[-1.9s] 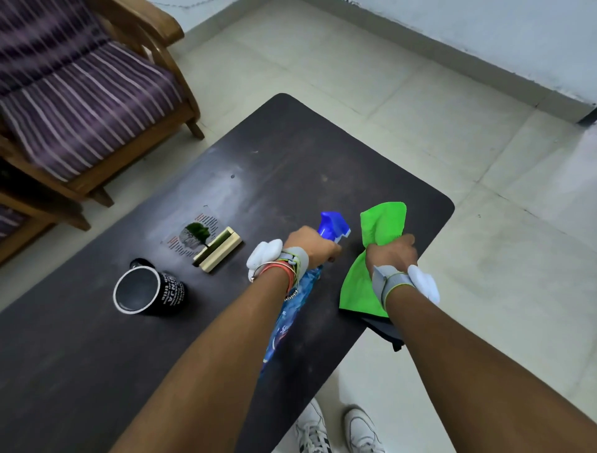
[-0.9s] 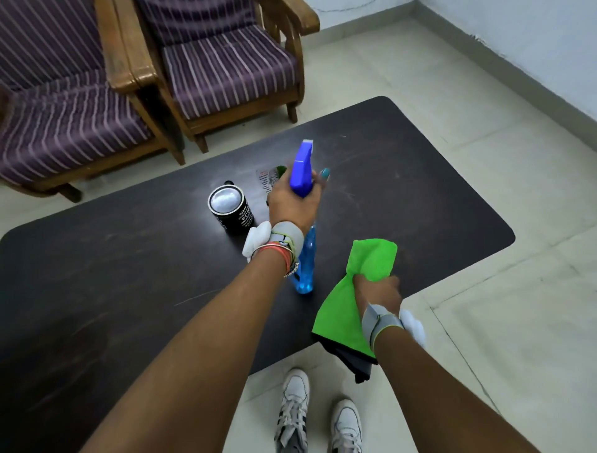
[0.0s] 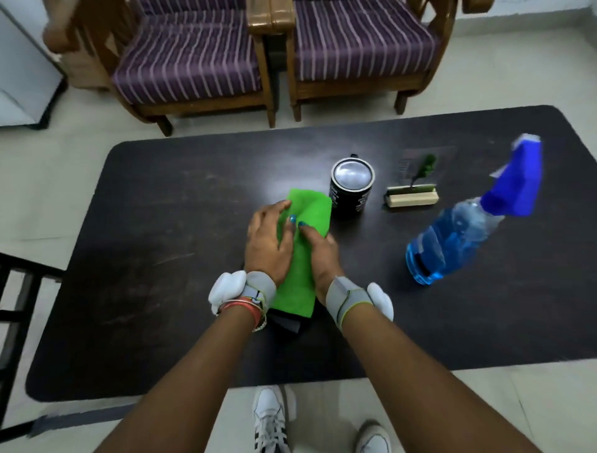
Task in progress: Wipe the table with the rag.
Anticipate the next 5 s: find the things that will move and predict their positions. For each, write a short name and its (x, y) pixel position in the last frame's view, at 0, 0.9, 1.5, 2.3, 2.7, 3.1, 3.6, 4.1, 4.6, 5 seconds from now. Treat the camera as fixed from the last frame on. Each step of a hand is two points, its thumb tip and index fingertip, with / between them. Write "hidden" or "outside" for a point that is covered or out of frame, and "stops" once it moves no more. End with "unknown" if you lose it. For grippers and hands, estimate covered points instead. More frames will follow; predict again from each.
green rag: (300, 252) (222, 180) (214, 170) (144, 172) (153, 180) (172, 196) (135, 226) (149, 251) (124, 284) (164, 294)
left hand: (291, 219)/(288, 204) (234, 168)/(227, 150) (218, 157)/(215, 140) (150, 157)/(137, 144) (160, 166)/(150, 150) (178, 183)/(172, 164) (140, 212)/(125, 196) (163, 236)/(149, 217) (129, 273)/(113, 252) (175, 283)/(168, 257)
right hand: (296, 227)/(294, 227) (264, 180)/(269, 161) (245, 168)/(250, 148) (198, 163)/(198, 142) (198, 163)/(199, 142) (198, 174)/(201, 154) (212, 204)/(209, 181) (218, 232)/(217, 208) (221, 254)/(220, 227) (228, 269)/(227, 242)

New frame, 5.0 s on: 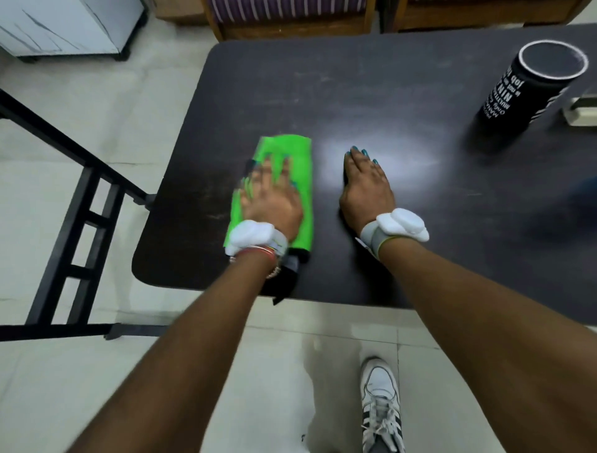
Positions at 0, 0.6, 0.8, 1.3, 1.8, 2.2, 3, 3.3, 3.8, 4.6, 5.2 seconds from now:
green rag: (275, 199) (198, 216) (204, 234) (318, 212) (333, 130) (362, 103) (409, 121) (421, 171) (515, 220) (526, 219) (526, 219)
black mug with white lettering: (530, 86) (530, 86) (530, 86) (530, 86) (530, 86) (530, 86) (530, 86) (530, 86) (530, 86) (530, 86) (481, 71)
left hand: (290, 187)/(284, 156) (209, 204)/(195, 178) (213, 224)/(194, 198) (333, 195)/(319, 164) (346, 119)/(335, 95) (374, 93)/(365, 69) (431, 122)/(443, 104) (449, 181)/(465, 158) (538, 224)/(537, 183) (579, 107)/(554, 40) (508, 77)/(485, 16)
right hand: (351, 181)/(350, 150) (355, 189)/(354, 156) (358, 194)/(356, 160) (358, 186)/(363, 164) (400, 161)/(397, 135) (411, 121)/(409, 105) (452, 111)/(453, 93) (504, 145)/(504, 130) (591, 181)/outside outside outside

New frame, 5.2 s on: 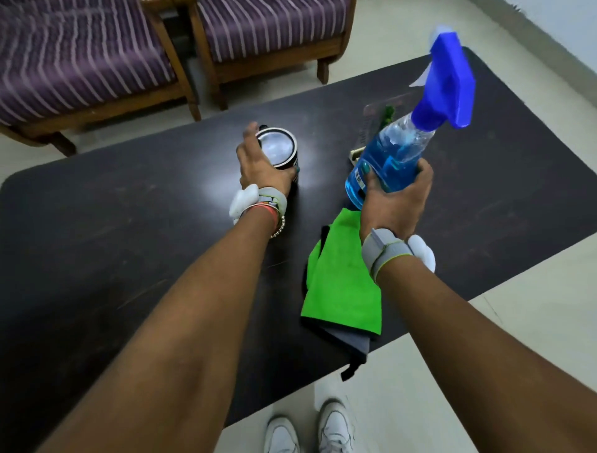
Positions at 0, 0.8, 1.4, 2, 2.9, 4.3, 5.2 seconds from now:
blue spray bottle: (401, 148) (183, 188) (170, 192) (169, 204) stops
black mug with white lettering: (277, 157) (133, 194) stops
clear plaque with wooden base: (378, 131) (378, 131) (378, 131) (378, 131) (378, 131) (205, 159) (207, 162)
left hand: (295, 166)/(256, 125) (148, 203)/(89, 170) (159, 214)/(101, 173) (225, 285)/(170, 251) (368, 168)/(339, 146) (225, 180)/(196, 185) (375, 252)/(357, 217)
right hand: (371, 165)/(415, 155) (169, 216)/(201, 188) (160, 219)/(193, 189) (243, 231)/(266, 215) (395, 155)/(409, 138) (272, 180)/(263, 153) (355, 181)/(354, 167)

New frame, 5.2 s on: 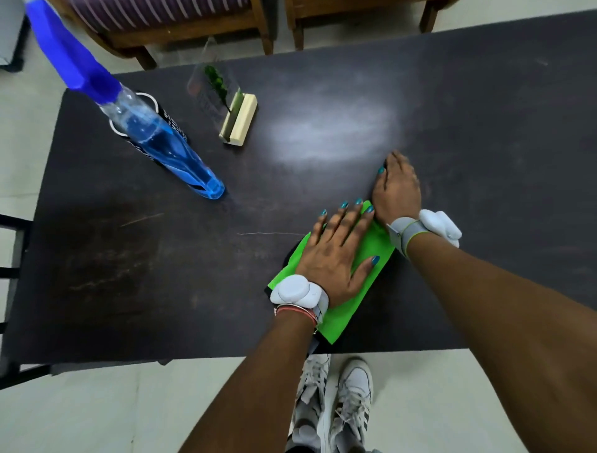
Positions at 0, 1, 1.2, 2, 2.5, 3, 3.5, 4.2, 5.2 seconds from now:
green rag: (334, 271) (333, 137) (318, 118) (328, 109) (351, 127) (338, 148) (363, 211) (404, 257) (498, 130)
left hand: (370, 257)/(366, 212) (358, 124)/(347, 93) (336, 101)/(315, 74) (345, 95)/(327, 68) (374, 119)/(360, 90) (352, 137)/(333, 109) (373, 203)/(359, 169) (430, 240)/(414, 199) (510, 115)/(491, 82)
right hand: (385, 168)/(394, 151) (384, 175)/(394, 144) (384, 145)/(393, 115) (388, 131)/(398, 105) (478, 162)/(500, 141) (480, 162)/(502, 140) (484, 187)/(493, 167) (478, 227)/(489, 204) (591, 122)/(594, 105)

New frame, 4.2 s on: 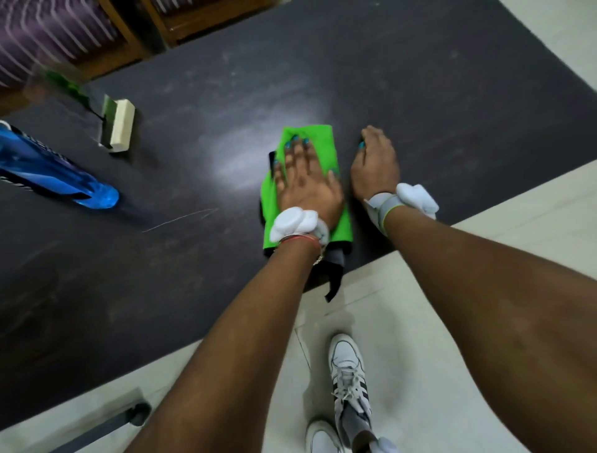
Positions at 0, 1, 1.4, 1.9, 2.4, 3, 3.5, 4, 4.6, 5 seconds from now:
green rag: (306, 191) (349, 70) (367, 32) outside (452, 67) (464, 102) (410, 51) (434, 96) (483, 121) (531, 132)
left hand: (327, 171)/(300, 139) (363, 49)/(337, 27) (384, 9)/outside outside (486, 59)/(488, 22) (413, 74)/(405, 49) (386, 93)/(375, 62) (385, 87)/(372, 62) stops
right hand: (365, 145)/(368, 124) (425, 35)/(425, 23) (436, 19)/(429, 14) outside (491, 17)/(499, 3) (443, 79)/(471, 57) (393, 43)/(387, 20) (417, 86)/(418, 60) (472, 103)/(478, 76) (521, 118)/(533, 93)

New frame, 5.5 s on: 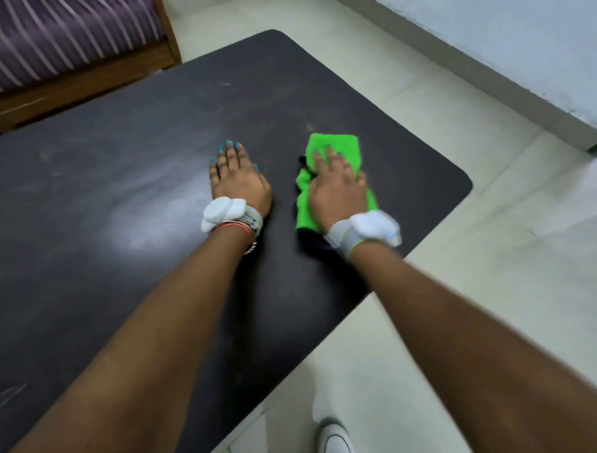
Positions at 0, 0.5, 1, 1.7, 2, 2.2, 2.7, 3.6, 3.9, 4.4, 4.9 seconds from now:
green rag: (334, 190) (296, 132) (202, 126) (289, 168) (281, 241) (260, 270) (179, 356) outside outside outside hidden
left hand: (250, 169)/(231, 144) (250, 171)/(228, 141) (256, 175)/(240, 158) (226, 194)/(220, 161) (215, 184)/(216, 159) (213, 189)/(213, 165) (121, 257)/(142, 226) outside outside unknown
right hand: (325, 178)/(326, 150) (282, 119)/(281, 97) (186, 127)/(166, 110) (271, 165)/(261, 139) (254, 237)/(245, 204) (224, 268)/(219, 237) (151, 331)/(214, 276) outside outside outside unknown

